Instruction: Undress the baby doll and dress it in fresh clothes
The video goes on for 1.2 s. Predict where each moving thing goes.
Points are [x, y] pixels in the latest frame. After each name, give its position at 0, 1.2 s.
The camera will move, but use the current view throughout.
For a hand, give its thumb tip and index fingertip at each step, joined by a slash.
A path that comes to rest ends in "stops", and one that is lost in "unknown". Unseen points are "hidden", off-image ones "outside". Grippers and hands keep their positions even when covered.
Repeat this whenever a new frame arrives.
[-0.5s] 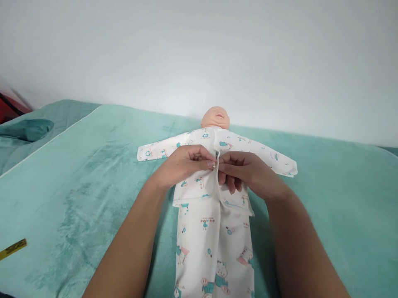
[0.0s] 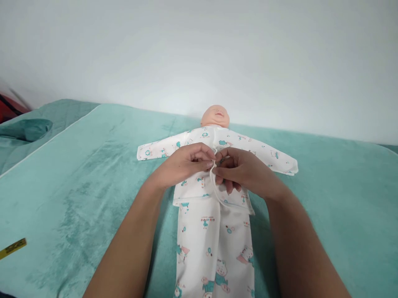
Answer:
right hand: [214, 171]/[216, 167] [216, 161]/[218, 162]

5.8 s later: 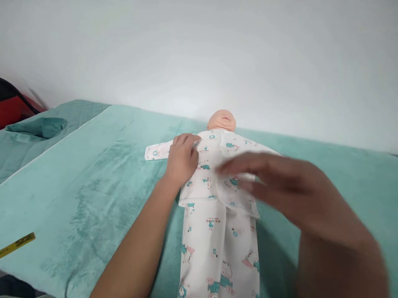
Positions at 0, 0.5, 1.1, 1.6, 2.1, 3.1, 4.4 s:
left hand: [192, 151]/[203, 142] [188, 151]/[196, 135] [163, 162]/[155, 150] [153, 156]/[150, 150] [143, 159]/[144, 150] [163, 156]/[157, 145] [152, 157]/[153, 152]
right hand: [243, 165]/[227, 154] [247, 146]/[242, 139] [280, 170]/[285, 163] [287, 169]/[291, 166] unknown

